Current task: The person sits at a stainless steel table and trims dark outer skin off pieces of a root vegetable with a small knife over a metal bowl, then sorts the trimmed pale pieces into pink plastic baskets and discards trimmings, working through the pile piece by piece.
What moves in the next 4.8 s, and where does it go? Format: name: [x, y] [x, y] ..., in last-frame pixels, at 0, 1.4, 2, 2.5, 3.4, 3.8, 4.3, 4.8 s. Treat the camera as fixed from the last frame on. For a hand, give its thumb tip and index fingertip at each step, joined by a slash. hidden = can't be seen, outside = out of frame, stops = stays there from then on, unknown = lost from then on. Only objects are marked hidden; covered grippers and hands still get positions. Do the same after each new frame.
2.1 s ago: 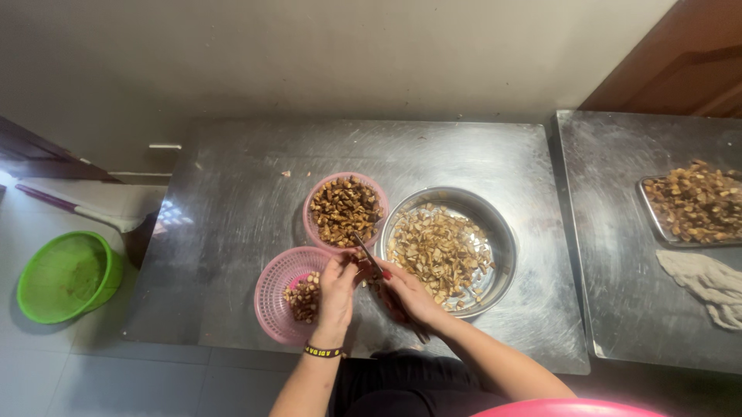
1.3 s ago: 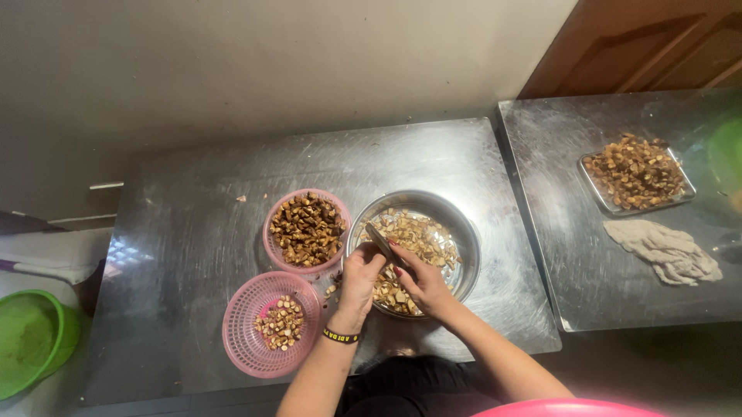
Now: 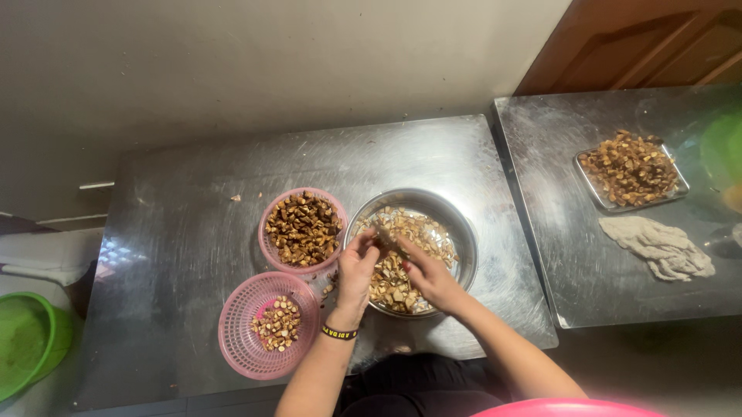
small knife: [400, 250] [388, 258] [411, 252] [395, 257] [384, 256] [417, 247] [386, 260] [390, 260]
brown root piece: [378, 241] [369, 252] [379, 243] [376, 251] [369, 254] [375, 246] [365, 255] [370, 255]
left hand: [377, 243]/[377, 224] [381, 249]/[386, 242] [376, 246]/[381, 237] [383, 253]/[383, 240] [381, 256]/[385, 244] [375, 248]/[378, 238] [376, 250]/[383, 238] [381, 257]/[385, 245]
right hand: [405, 264]/[399, 233] [397, 273]/[391, 245] [413, 259]/[403, 231] [399, 265]/[388, 243] [395, 272]/[387, 246] [416, 251]/[408, 224] [398, 279]/[387, 247] [396, 269]/[385, 248]

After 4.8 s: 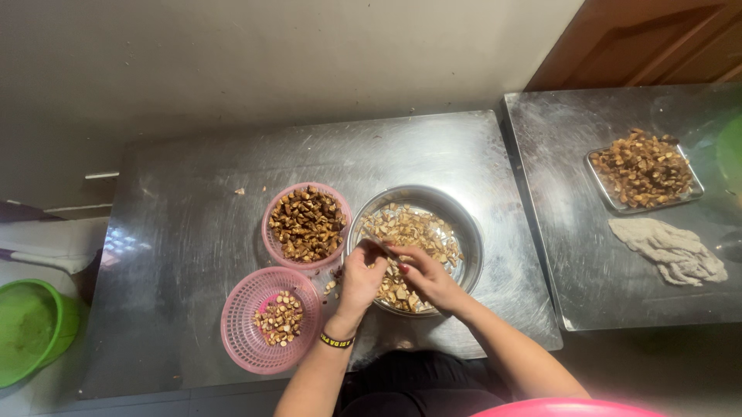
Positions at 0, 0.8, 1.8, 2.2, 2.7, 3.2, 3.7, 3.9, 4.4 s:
small knife: [394, 257] [398, 254] [395, 254] [421, 242] [395, 251] [411, 253] [394, 255] [393, 254] [400, 253]
left hand: [385, 254]/[390, 242] [382, 245]/[384, 231] [387, 252]/[357, 218] [379, 247]/[348, 217] [387, 250]/[355, 216] [379, 246]/[345, 216] [385, 254]/[357, 221] [384, 254]/[360, 219] [380, 245]/[357, 214]
right hand: [400, 266]/[389, 245] [403, 271]/[395, 238] [402, 272]/[394, 241] [419, 247]/[411, 223] [403, 269]/[396, 242] [414, 261]/[405, 233] [401, 270]/[393, 246] [403, 268]/[391, 245] [408, 268]/[398, 237]

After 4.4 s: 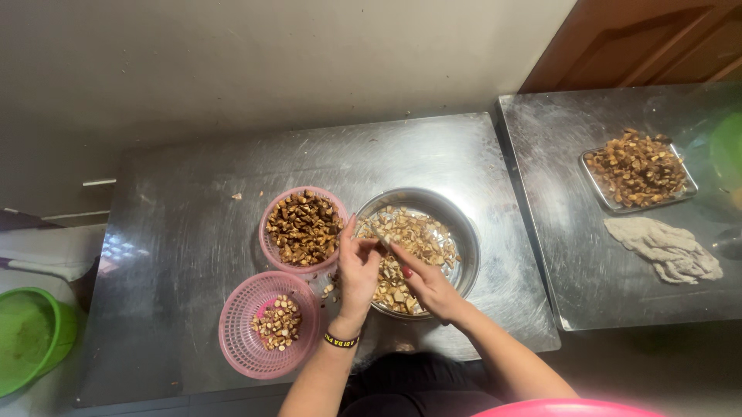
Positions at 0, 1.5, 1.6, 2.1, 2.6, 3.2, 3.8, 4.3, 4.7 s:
small knife: [397, 256] [396, 257] [396, 255] [412, 251] [413, 247] [414, 249] [418, 251] [406, 253] [393, 255]
brown root piece: [379, 244] [379, 248] [379, 247] [377, 239] [382, 244] [397, 244] hidden hidden hidden
brown root piece: hidden hidden hidden hidden hidden hidden [331, 225] [356, 232] [378, 251]
left hand: [377, 249]/[353, 218] [389, 248]/[361, 216] [388, 248]/[361, 218] [379, 245]/[350, 216] [383, 247]/[356, 218] [393, 252]/[397, 244] [339, 222]/[335, 215] [354, 229]/[360, 218] [382, 253]/[389, 241]
right hand: [404, 271]/[394, 240] [402, 274]/[400, 241] [402, 271]/[398, 241] [415, 261]/[410, 231] [412, 260]/[405, 234] [420, 265]/[413, 236] [423, 266]/[415, 237] [409, 267]/[397, 241] [402, 276]/[394, 242]

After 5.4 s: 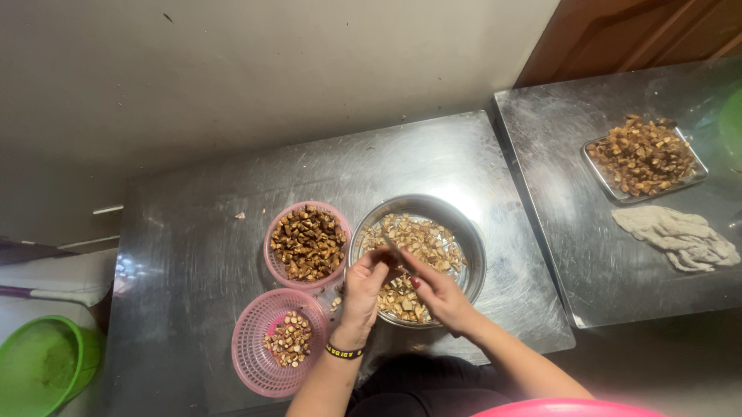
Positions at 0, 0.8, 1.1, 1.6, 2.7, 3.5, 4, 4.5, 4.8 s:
small knife: [405, 262] [400, 264] [401, 257] [400, 264] [401, 260] [404, 265] [420, 261] [407, 265] [407, 266]
left hand: [387, 261]/[391, 246] [390, 255]/[396, 241] [396, 261]/[402, 247] [390, 253]/[399, 243] [398, 261]/[404, 247] [398, 259]/[407, 246] [400, 258]/[407, 251] [398, 256]/[405, 245] [401, 260]/[410, 249]
right hand: [414, 279]/[406, 245] [412, 284]/[402, 249] [411, 277]/[402, 248] [409, 284]/[403, 248] [410, 280]/[405, 253] [412, 284]/[405, 249] [430, 264]/[411, 251] [417, 285]/[407, 251] [416, 285]/[409, 252]

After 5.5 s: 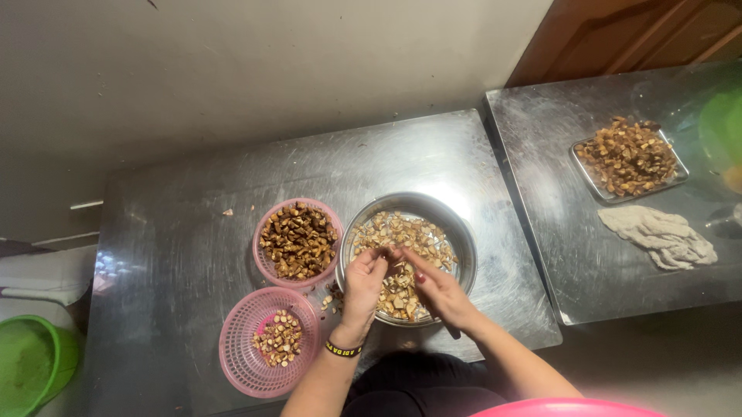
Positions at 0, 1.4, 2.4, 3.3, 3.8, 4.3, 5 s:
small knife: [410, 271] [428, 251] [427, 258] [397, 279] [405, 279] [401, 272] [405, 270]
brown root piece: [387, 255] [346, 243] hidden hidden hidden hidden hidden
brown root piece: hidden hidden [298, 234] [369, 256] [382, 255] stops
left hand: [385, 254]/[393, 247] [349, 244]/[350, 238] [317, 250]/[323, 238] [364, 258]/[370, 246] [381, 251]/[391, 239] [387, 263]/[392, 242] [388, 266]/[392, 241]
right hand: [418, 276]/[406, 247] [436, 262]/[425, 242] [432, 265]/[421, 243] [401, 284]/[388, 254] [407, 274]/[393, 245] [409, 286]/[395, 255] [415, 285]/[403, 250]

